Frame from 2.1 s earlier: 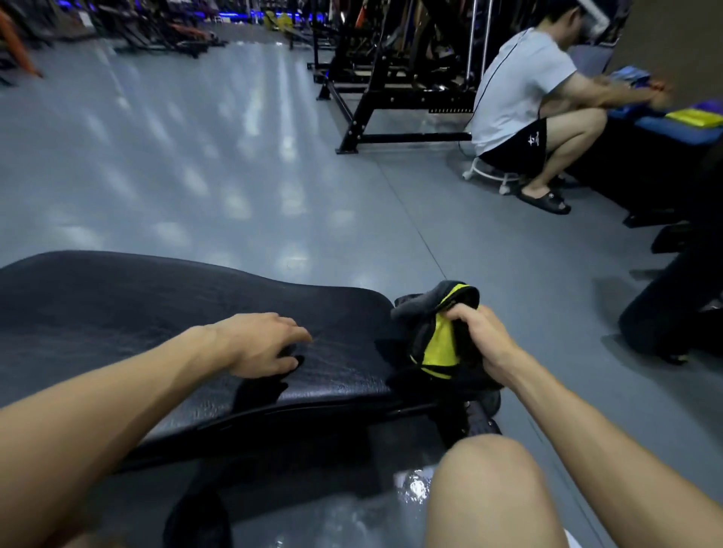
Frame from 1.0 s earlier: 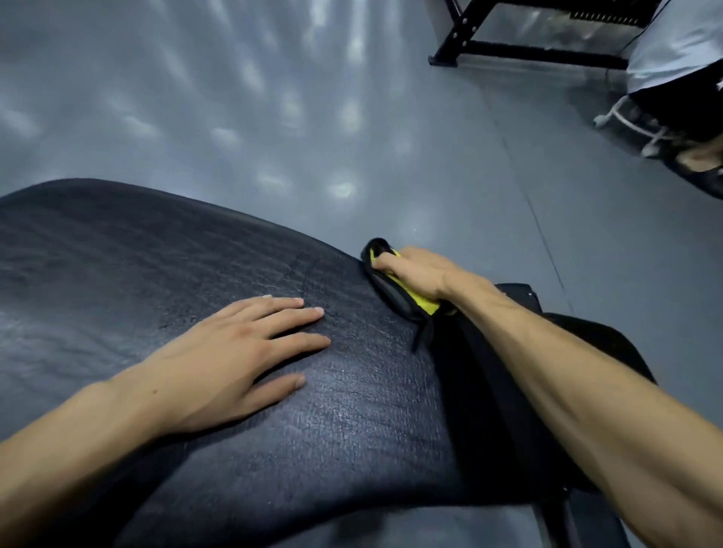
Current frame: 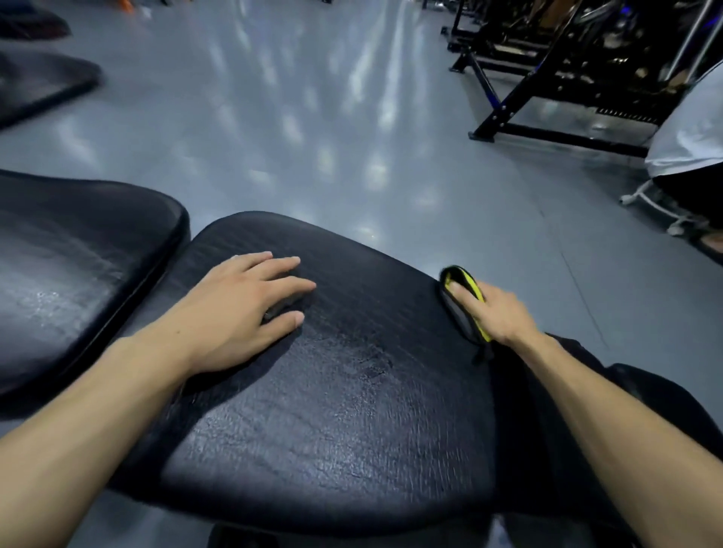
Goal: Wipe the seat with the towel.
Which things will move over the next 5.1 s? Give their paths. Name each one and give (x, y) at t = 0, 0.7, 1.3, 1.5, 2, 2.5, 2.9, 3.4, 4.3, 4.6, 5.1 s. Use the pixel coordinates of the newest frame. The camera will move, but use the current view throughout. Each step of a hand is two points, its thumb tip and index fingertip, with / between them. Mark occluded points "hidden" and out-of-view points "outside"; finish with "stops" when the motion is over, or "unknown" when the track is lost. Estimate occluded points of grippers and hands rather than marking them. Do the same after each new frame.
gray and yellow towel: (463, 305) (410, 283) (462, 301) (463, 299) (325, 226) (208, 222) (158, 249) (174, 220) (44, 343) outside (30, 278)
left hand: (300, 315)/(313, 284) (291, 312)/(316, 287) (269, 333)/(285, 303) (223, 361)/(245, 311) (168, 354)/(204, 318) (62, 260)/(85, 260) (17, 218)/(55, 223) outside/(17, 222) outside outside outside
right hand: (450, 286)/(465, 307) (399, 276)/(405, 258) (449, 286)/(462, 302) (452, 289)/(465, 306) (309, 212)/(335, 235) (175, 219)/(211, 227) (142, 258)/(166, 256) (146, 207)/(176, 216) (12, 371)/(72, 367) outside/(19, 430) outside/(64, 231)

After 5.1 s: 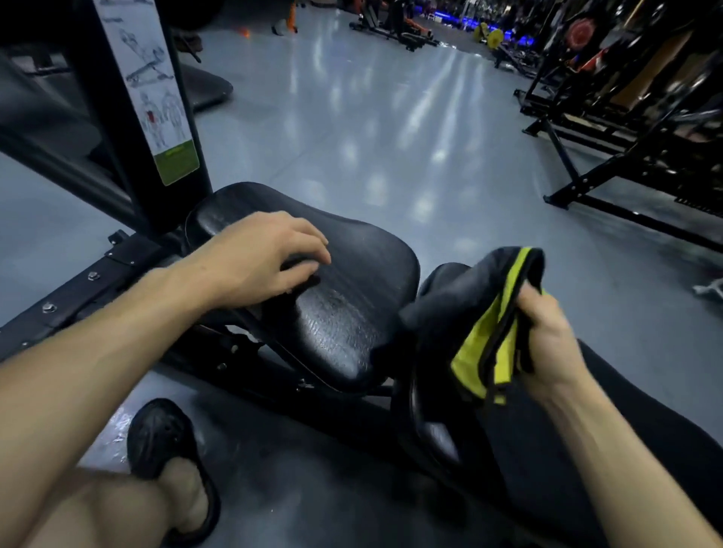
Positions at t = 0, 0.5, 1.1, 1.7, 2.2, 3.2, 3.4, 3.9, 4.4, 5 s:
gray and yellow towel: (480, 322) (403, 233) (382, 228) (320, 206) (232, 184) (216, 274) (182, 256) (252, 323) (306, 363) (242, 304)
left hand: (314, 268)/(325, 267) (276, 230)/(290, 232) (232, 219)/(247, 219) (195, 207)/(208, 196) (122, 181)/(149, 175) (99, 173)/(130, 168) (97, 177)/(127, 169) (109, 209)/(142, 198) (156, 221)/(188, 217) (155, 232)/(185, 230)
right hand: (505, 283)/(475, 290) (401, 209)/(405, 234) (359, 209)/(379, 241) (301, 197)/(324, 220) (207, 177)/(232, 187) (196, 349)/(202, 328) (151, 308)/(177, 277) (232, 389)/(250, 354) (300, 435)/(289, 408) (225, 367)/(221, 348)

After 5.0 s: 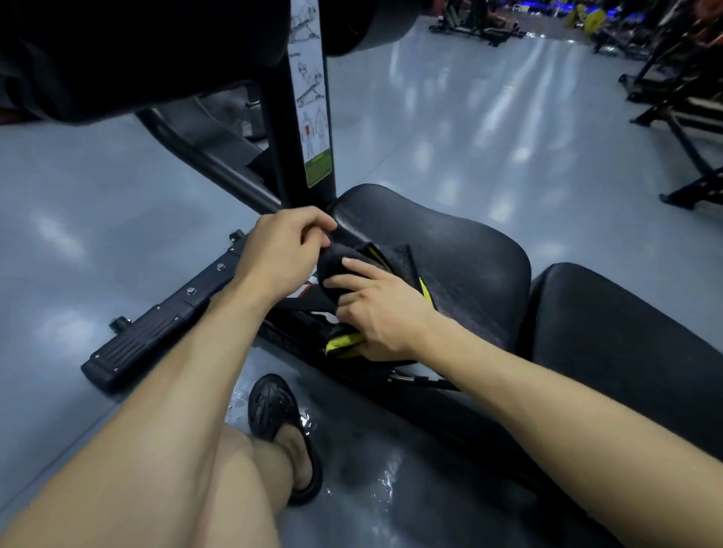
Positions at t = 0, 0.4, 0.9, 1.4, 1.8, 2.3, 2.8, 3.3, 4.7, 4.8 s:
gray and yellow towel: (371, 292) (476, 401) (452, 394) (452, 455) (713, 352) (543, 406) (550, 435) (545, 426) (565, 422) (597, 462)
left hand: (314, 226)/(335, 224) (363, 243)/(386, 242) (378, 252)/(400, 252) (395, 256)/(416, 258) (398, 255)/(421, 257) (427, 267)/(449, 271) (448, 278)/(471, 282) (464, 294)/(488, 301) (469, 309)/(490, 318) (477, 311)/(497, 321)
right hand: (357, 346)/(351, 329) (472, 447)/(461, 425) (438, 438)/(429, 408) (462, 420)/(458, 440) outside/(720, 336) (500, 457)/(511, 441) (513, 473)/(512, 461) (500, 468)/(493, 422) (520, 440)/(560, 374) (562, 488)/(605, 423)

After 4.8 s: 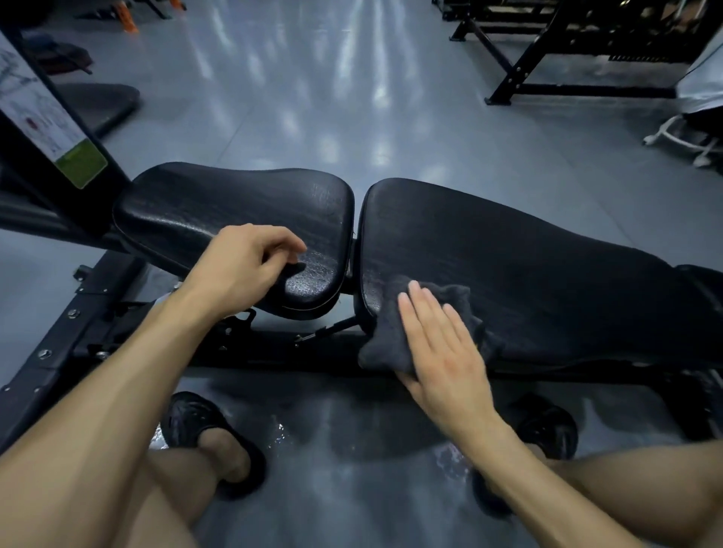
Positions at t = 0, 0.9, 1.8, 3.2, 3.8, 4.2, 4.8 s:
gray and yellow towel: (420, 328) (512, 351) (486, 341) (487, 342) (538, 350) (594, 348) (652, 340)
left hand: (282, 247)/(304, 250) (346, 265)/(374, 269) (393, 249)/(416, 255) (419, 273)/(444, 284) (482, 278)/(506, 287) (516, 280)/(520, 285) (570, 309)/(555, 289)
right hand: (407, 360)/(413, 295) (483, 380)/(506, 319) (473, 353)/(498, 302) (519, 328)/(553, 386) (576, 335)/(605, 368) (632, 329)/(642, 367) (702, 332)/outside

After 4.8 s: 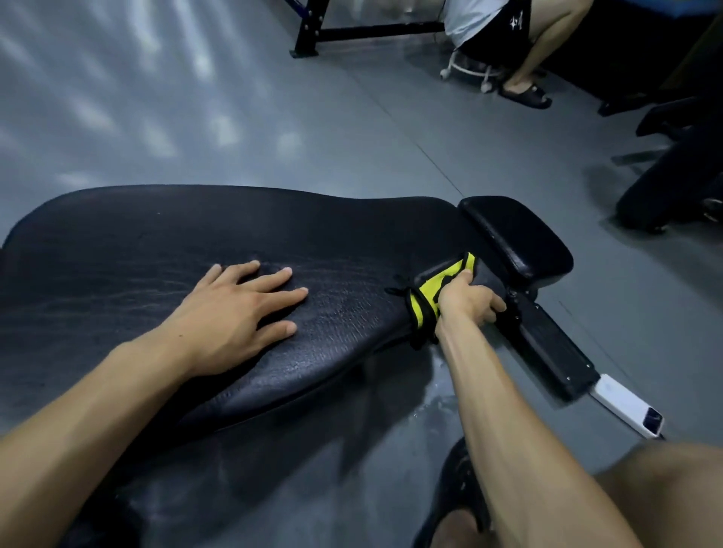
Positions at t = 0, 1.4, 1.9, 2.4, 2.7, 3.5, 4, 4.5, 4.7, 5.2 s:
gray and yellow towel: (441, 292) (484, 289) (486, 289) (563, 291) (554, 276) (530, 266) (545, 274) (527, 221) (509, 208) (532, 241)
left hand: (297, 326)/(310, 287) (382, 269)/(380, 258) (456, 272)/(456, 260) (458, 270)/(455, 257) (456, 271)/(453, 256) stops
right hand: (472, 272)/(502, 311) (513, 260)/(511, 284) (523, 269)/(505, 284) (590, 274)/(566, 278) (577, 255)/(574, 276) (534, 259)/(563, 286) (562, 249)/(573, 270) (515, 191)/(522, 208) (491, 185)/(493, 196) (509, 241)/(506, 213)

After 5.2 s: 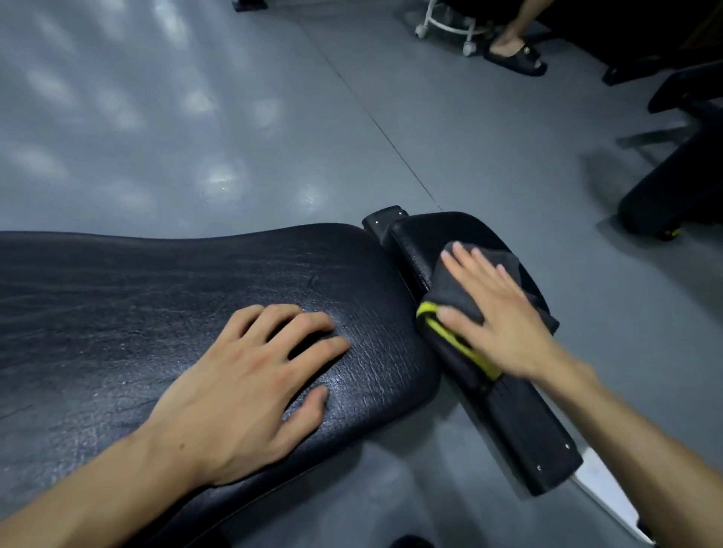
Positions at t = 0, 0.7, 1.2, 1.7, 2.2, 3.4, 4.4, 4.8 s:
gray and yellow towel: (480, 307) (444, 289) (487, 357) (488, 265) (396, 263) (381, 315) (270, 358) (296, 259)
left hand: (322, 391)/(337, 346) (323, 389)/(337, 344) (324, 391)/(339, 345) (326, 389)/(341, 345) (327, 391)/(344, 345) (195, 422)/(158, 418) outside outside
right hand: (441, 308)/(446, 253) (409, 287)/(397, 254) (449, 372)/(436, 328) (479, 216)/(483, 219) (348, 239)/(350, 215) (326, 301)/(346, 242) (222, 360)/(230, 278) (241, 232)/(277, 203)

